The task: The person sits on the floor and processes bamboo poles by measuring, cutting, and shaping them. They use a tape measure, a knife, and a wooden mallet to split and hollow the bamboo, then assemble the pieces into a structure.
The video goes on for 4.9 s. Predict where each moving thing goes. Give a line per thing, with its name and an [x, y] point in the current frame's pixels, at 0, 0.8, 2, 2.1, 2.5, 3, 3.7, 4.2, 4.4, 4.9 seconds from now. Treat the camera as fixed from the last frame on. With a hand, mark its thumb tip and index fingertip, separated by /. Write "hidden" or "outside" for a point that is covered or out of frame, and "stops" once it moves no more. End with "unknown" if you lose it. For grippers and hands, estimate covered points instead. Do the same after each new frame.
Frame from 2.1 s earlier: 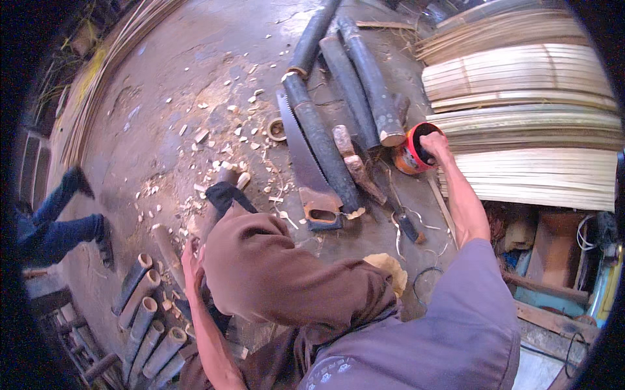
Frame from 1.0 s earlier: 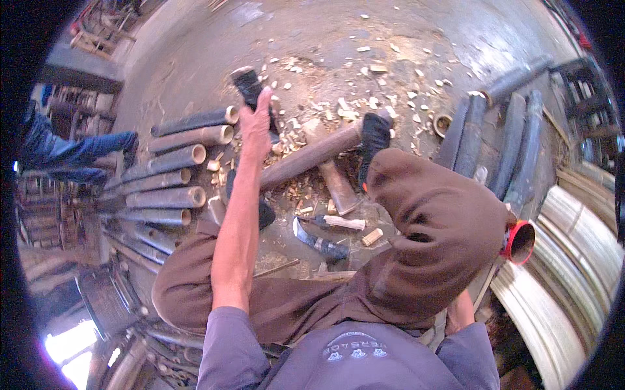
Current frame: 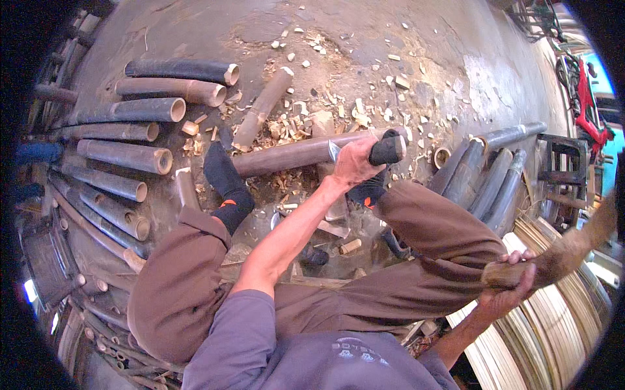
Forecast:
chisel with black wrapped handle: [371, 151] [372, 143] [262, 156] [264, 156] [265, 158] [268, 156] [272, 155] [278, 161] [303, 160] [384, 159]
curved wooden mallet: [561, 255] [410, 202] [353, 78] [333, 77] [305, 92] [88, 164] [200, 137] [120, 109] [186, 160] [461, 110]
left hand: [383, 165]/[380, 143] [384, 156]/[379, 136] [274, 151]/[262, 143] [274, 153]/[262, 145] [278, 154]/[267, 149] [278, 154]/[266, 140] [293, 149]/[278, 139] [298, 151]/[283, 142] [290, 155]/[276, 141] [396, 173]/[387, 146]
right hand: [533, 267]/[528, 257] [406, 197]/[429, 191] [365, 162]/[415, 102] [348, 165]/[394, 98] [326, 178]/[361, 108] [184, 216]/[123, 130] [236, 158]/[214, 121] [169, 152]/[146, 79] [248, 177]/[210, 137] [443, 186]/[485, 153]

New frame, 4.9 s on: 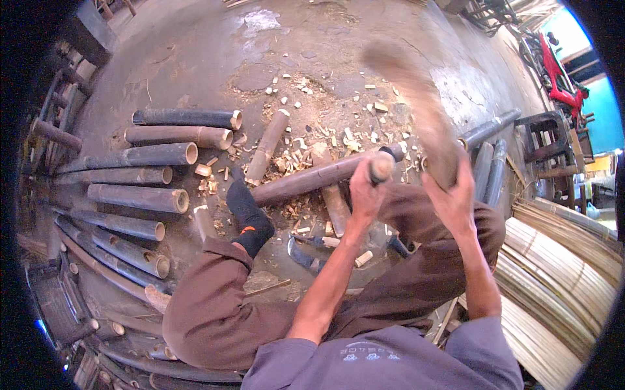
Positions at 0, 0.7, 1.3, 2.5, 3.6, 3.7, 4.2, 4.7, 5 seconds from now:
chisel with black wrapped handle: [377, 171] [369, 168] [362, 165] [273, 172] hidden hidden hidden [367, 165] [369, 167]
curved wooden mallet: [428, 112] [462, 170] [469, 153] [357, 142] [259, 161] [187, 150] [145, 154] [427, 134] [465, 170]
left hand: [389, 180]/[378, 159] [377, 177]/[375, 162] [373, 175]/[367, 158] [282, 163]/[273, 159] [305, 180]/[291, 168] [287, 182]/[274, 173] [292, 186]/[283, 177] [390, 171]/[379, 161] [382, 173]/[372, 159]
right hand: [427, 174]/[454, 138] [445, 208]/[462, 194] [441, 182]/[453, 178] [361, 192]/[382, 161] [301, 186]/[285, 151] [240, 184]/[225, 131] [238, 197]/[222, 147] [424, 186]/[445, 155] [452, 205]/[466, 192]

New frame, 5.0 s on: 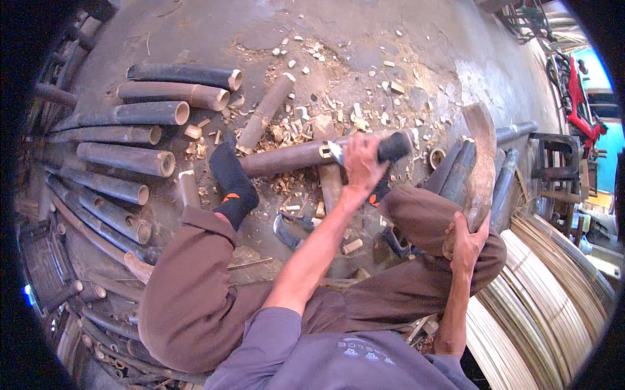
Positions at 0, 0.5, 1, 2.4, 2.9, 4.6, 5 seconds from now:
chisel with black wrapped handle: [375, 149] [372, 146] [380, 147] [330, 113] [275, 160] [314, 144] [297, 147]
curved wooden mallet: [480, 175] [473, 169] [471, 167] [403, 148] [233, 63] [447, 181] [431, 178]
brown bamboo pole: [320, 153] [320, 153] [320, 153] [320, 153] [320, 153] [346, 149] [332, 149]
left hand: [388, 159]/[380, 142] [385, 154]/[378, 137] [390, 157]/[381, 139] [350, 121]/[338, 112] [292, 155]/[278, 149] [328, 149]/[327, 129] [301, 160]/[302, 146]
right hand: [459, 211]/[476, 199] [455, 204]/[470, 192] [451, 203]/[468, 194] [386, 191]/[401, 179] [287, 142]/[303, 77] [416, 218]/[428, 207] [403, 217]/[417, 203]

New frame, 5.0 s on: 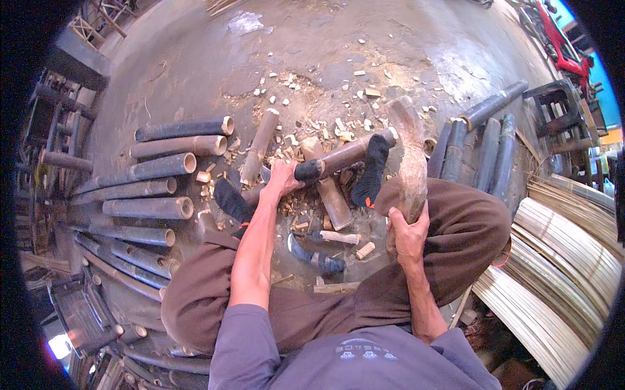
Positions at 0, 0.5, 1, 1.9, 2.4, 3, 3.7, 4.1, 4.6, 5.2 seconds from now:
chisel with black wrapped handle: [296, 172] [361, 160] [358, 158] [350, 158] [311, 142] [275, 189] [281, 188] [284, 185] [287, 183] [349, 155]
curved wooden mallet: [412, 168] [457, 153] [455, 154] [386, 154] [398, 148] [248, 235] [258, 215] [258, 201] [256, 212] [485, 167]
left hand: [302, 182]/[300, 170] [378, 166]/[367, 155] [370, 165]/[362, 153] [361, 165]/[355, 146] [333, 145]/[323, 140] [278, 181]/[275, 176] [290, 181]/[282, 177] [292, 180]/[284, 176] [305, 177]/[295, 172] [361, 163]/[352, 145]
right hand: [392, 210]/[407, 195] [423, 199]/[446, 184] [425, 199]/[450, 186] [381, 189]/[397, 175] [381, 189]/[398, 174] [276, 270]/[278, 227] [266, 257]/[265, 219] [266, 240]/[280, 201] [292, 237]/[305, 206] [460, 193]/[433, 188]

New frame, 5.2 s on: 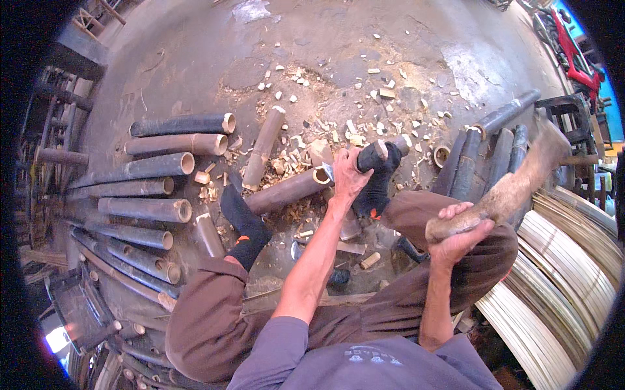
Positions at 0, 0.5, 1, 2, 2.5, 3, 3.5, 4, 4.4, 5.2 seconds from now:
chisel with black wrapped handle: [359, 161] [274, 150] [293, 182] [326, 167] [353, 196] [386, 195] [340, 205] [340, 199] [344, 176] [306, 191]
curved wooden mallet: [506, 195] [361, 175] [272, 211] [435, 144] [428, 157] stops
left hand: [372, 170]/[364, 151] [296, 150]/[290, 144] [301, 181]/[292, 175] [322, 187]/[314, 158] [333, 201]/[338, 163] [298, 199]/[295, 172] [341, 175]/[327, 186] [351, 188]/[339, 206] [327, 159]/[350, 163] [323, 182]/[312, 195]
right hand: [477, 217]/[450, 208] [357, 223]/[371, 203] [287, 257]/[299, 223] [420, 155]/[436, 160] [353, 201]/[358, 184] [377, 199]/[377, 182] [333, 201]/[341, 192] [331, 207]/[334, 196] [343, 184]/[337, 169] [309, 210]/[319, 185]

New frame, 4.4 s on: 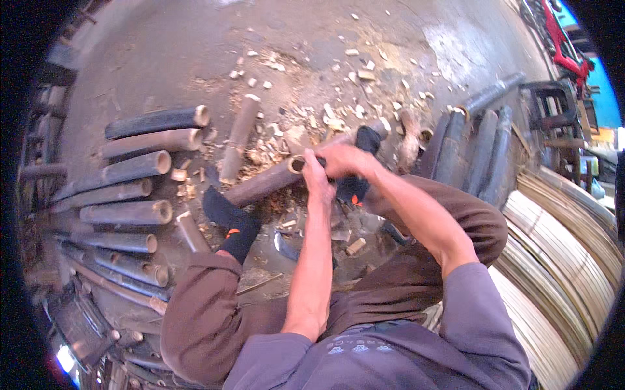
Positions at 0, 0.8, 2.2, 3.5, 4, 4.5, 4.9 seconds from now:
chisel with black wrapped handle: [324, 164] [286, 182] [303, 192] [326, 177] [288, 190] [334, 213] [372, 84]
left hand: [307, 147]/[330, 151] [303, 171]/[293, 185] [315, 178]/[301, 186] [311, 162]/[324, 172] [284, 168]/[270, 153] [289, 188]/[278, 162] [289, 161]/[279, 152]
right hand: [324, 172]/[317, 157] [291, 202]/[299, 175] [288, 189]/[303, 170] [323, 190]/[313, 172] [280, 181]/[289, 172] [334, 245]/[328, 208] [413, 53]/[400, 37]

